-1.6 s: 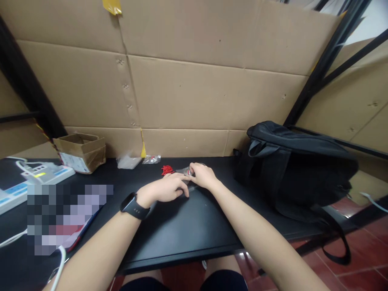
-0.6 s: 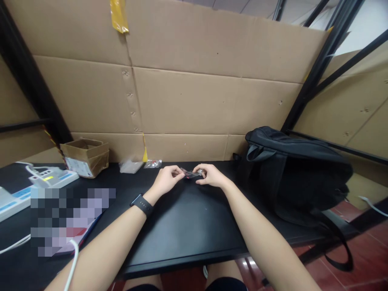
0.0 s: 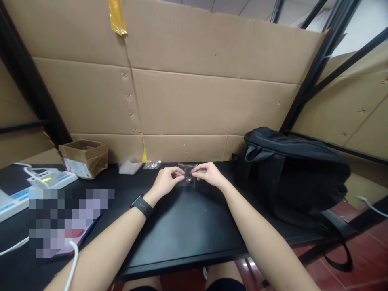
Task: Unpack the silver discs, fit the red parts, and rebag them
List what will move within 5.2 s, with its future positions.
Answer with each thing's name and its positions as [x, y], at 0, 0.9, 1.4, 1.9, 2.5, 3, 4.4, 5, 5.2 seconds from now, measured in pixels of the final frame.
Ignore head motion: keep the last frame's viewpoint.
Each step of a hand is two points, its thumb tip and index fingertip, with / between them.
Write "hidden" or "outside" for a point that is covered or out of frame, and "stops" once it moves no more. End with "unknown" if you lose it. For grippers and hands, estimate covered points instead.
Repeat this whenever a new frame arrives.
clear bag of silver discs with red parts: [187, 176] [187, 174] [186, 174] [186, 175] [188, 178] [190, 184] [164, 161] [165, 165] [167, 163]
left hand: [185, 177]/[185, 175] [182, 171]/[183, 175] [180, 175]/[178, 167] [182, 176]/[181, 170] [186, 182]/[183, 183] [184, 187]/[181, 188] [165, 164]/[160, 158] [160, 167]/[164, 166] [165, 170]/[171, 168]
right hand: [192, 175]/[192, 175] [193, 180]/[192, 173] [195, 176]/[194, 170] [192, 174]/[193, 173] [196, 182]/[196, 180] [197, 185]/[191, 177] [195, 172]/[194, 162] [199, 171]/[197, 167] [199, 173]/[196, 171]

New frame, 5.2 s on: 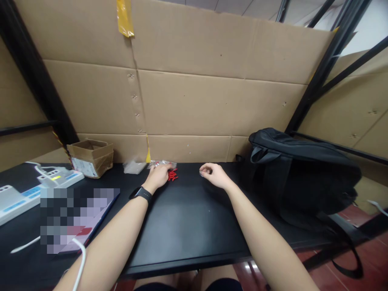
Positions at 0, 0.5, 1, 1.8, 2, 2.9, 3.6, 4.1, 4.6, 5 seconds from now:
silver disc: [202, 172] [202, 172] [204, 173] [199, 172] [192, 181] [191, 173] [190, 173] [189, 173] [190, 174] [191, 179]
small red plastic part: hidden hidden hidden hidden hidden [187, 172] [189, 173] [188, 173] [189, 173] [193, 179]
left hand: [169, 170]/[175, 169] [176, 171]/[178, 171] [179, 172]/[177, 180] [175, 179]/[177, 178] [178, 176]/[178, 179] [189, 174]/[190, 174] [188, 174]/[189, 175] [187, 175]/[189, 176] [189, 174]/[189, 175] [186, 173]/[189, 173]
right hand: [203, 174]/[200, 171] [203, 175]/[200, 173] [206, 177]/[204, 167] [201, 177]/[198, 169] [197, 186]/[192, 175] [192, 181]/[191, 168] [191, 179]/[190, 169] [190, 180]/[189, 170] [191, 175]/[191, 175] [195, 178]/[195, 180]

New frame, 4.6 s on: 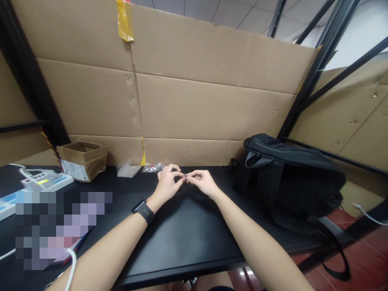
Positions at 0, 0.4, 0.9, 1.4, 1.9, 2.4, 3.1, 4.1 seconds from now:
silver disc: [186, 178] [187, 183] [190, 186] [192, 193] stops
silver disc: hidden hidden hidden hidden [199, 175] [199, 176] [194, 171] [182, 172]
small red plastic part: [185, 177] [189, 183] [191, 185] [193, 190] stops
small red plastic part: hidden hidden hidden hidden hidden [166, 180] [175, 174] [180, 173]
left hand: [185, 178]/[185, 179] [181, 176]/[184, 176] [191, 188]/[191, 185] [168, 175]/[171, 175] [160, 187]/[168, 176] [167, 184]/[167, 181] [176, 174]/[175, 174] [184, 173]/[185, 173]
right hand: [187, 178]/[187, 179] [190, 182]/[190, 184] [191, 181]/[191, 183] [194, 187]/[195, 188] [199, 180]/[197, 173] [200, 179]/[198, 174] [196, 175]/[195, 169] [184, 179]/[185, 168]

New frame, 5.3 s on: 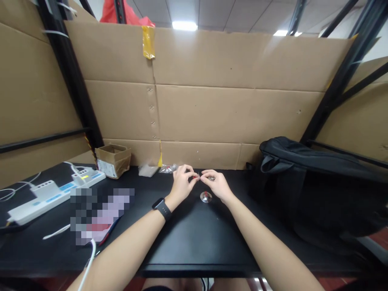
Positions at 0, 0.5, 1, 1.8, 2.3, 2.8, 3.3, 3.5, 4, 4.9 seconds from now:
silver disc: [206, 197] [206, 197] [206, 197] [206, 197] [206, 197] [206, 197] [206, 197] [206, 197] [207, 198] [198, 176]
silver disc: [199, 176] [200, 180] [207, 183] [220, 199] [218, 200] [218, 200] [218, 200] [217, 200] [216, 200] [208, 182]
small red plastic part: [198, 177] [200, 180] [209, 183] [221, 196] [220, 198] [220, 198] [220, 198] [218, 198] [217, 196] [212, 182]
small clear plastic bag: hidden hidden hidden hidden [144, 170] [152, 170] [192, 171] [196, 180] [203, 185] [199, 186]
left hand: [198, 178]/[199, 179] [196, 175]/[197, 177] [186, 171]/[187, 173] [170, 177]/[176, 175] [160, 175]/[161, 170] [151, 171]/[152, 167] [184, 172]/[189, 172] [187, 181]/[198, 179] [208, 197]/[209, 198] [197, 175]/[198, 177]
right hand: [201, 178]/[201, 179] [203, 181]/[203, 184] [209, 184]/[212, 187] [221, 193]/[222, 194] [218, 188]/[216, 188] [218, 189]/[215, 188] [218, 192]/[217, 189] [220, 206]/[217, 197] [220, 199]/[217, 197] [212, 179]/[212, 181]

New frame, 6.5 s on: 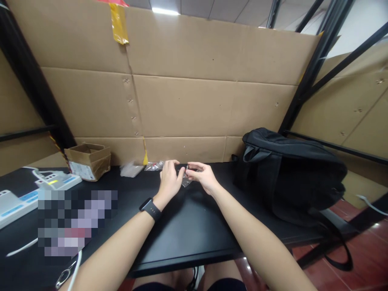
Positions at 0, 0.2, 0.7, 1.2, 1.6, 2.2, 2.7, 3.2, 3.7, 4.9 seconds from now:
silver disc: [186, 171] [201, 164] [206, 169] [203, 179] [200, 181] [197, 182] [196, 184] [192, 181] [193, 181] [188, 179]
silver disc: [189, 172] [201, 164] [207, 169] [203, 179] [201, 180] [198, 181] [196, 183] [193, 181] [194, 180] [189, 178]
small red plastic part: [190, 171] [198, 164] [207, 168] [203, 178] [201, 178] [198, 180] [195, 182] [193, 179] [195, 179] [189, 177]
small clear plastic bag: [186, 182] [187, 179] [194, 176] [189, 181] [187, 181] [185, 179] [186, 178] [185, 176] [187, 175] [186, 179]
left hand: [181, 168]/[180, 165] [185, 177]/[186, 178] [196, 191]/[198, 183] [193, 197]/[199, 191] [194, 199]/[200, 189] [194, 198]/[198, 190] [191, 199]/[197, 193] [181, 193]/[193, 191] [182, 193]/[195, 189] [174, 195]/[194, 195]
right hand: [188, 171]/[189, 163] [198, 163]/[200, 156] [204, 175]/[200, 164] [204, 187]/[200, 182] [202, 186]/[200, 181] [203, 186]/[199, 182] [200, 189]/[198, 182] [197, 188]/[195, 182] [198, 185]/[197, 183] [189, 183]/[194, 173]

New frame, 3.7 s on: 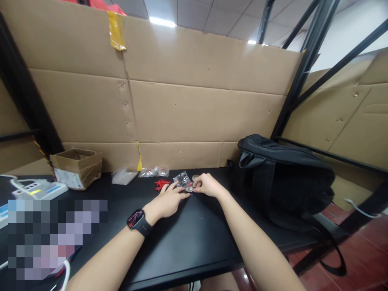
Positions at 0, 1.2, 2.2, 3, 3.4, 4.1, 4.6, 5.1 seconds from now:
silver disc: [189, 188] [184, 185] [186, 186] [188, 190] [186, 190] [184, 180] [173, 170] [174, 170]
silver disc: [190, 187] [185, 184] [187, 186] [188, 189] [187, 190] [185, 180] [173, 170] [175, 170]
small red plastic part: [192, 185] [185, 184] hidden hidden hidden [186, 179] [173, 170] [174, 169]
small clear plastic bag: [183, 181] [183, 185] [186, 187] [188, 189] [186, 190] [183, 180] [173, 170] [174, 170]
left hand: [177, 200]/[191, 196] [169, 203]/[190, 202] [180, 191]/[182, 186] [182, 188]/[183, 185] [185, 196]/[186, 190] [175, 179]/[174, 171] [148, 174]/[149, 169] [156, 182]/[160, 181]
right hand: [194, 192]/[193, 189] [185, 189]/[190, 179] [193, 192]/[190, 185] [197, 189]/[190, 185] [194, 191]/[188, 189] [184, 182]/[184, 181] [176, 172]/[178, 170] [192, 178]/[191, 173]

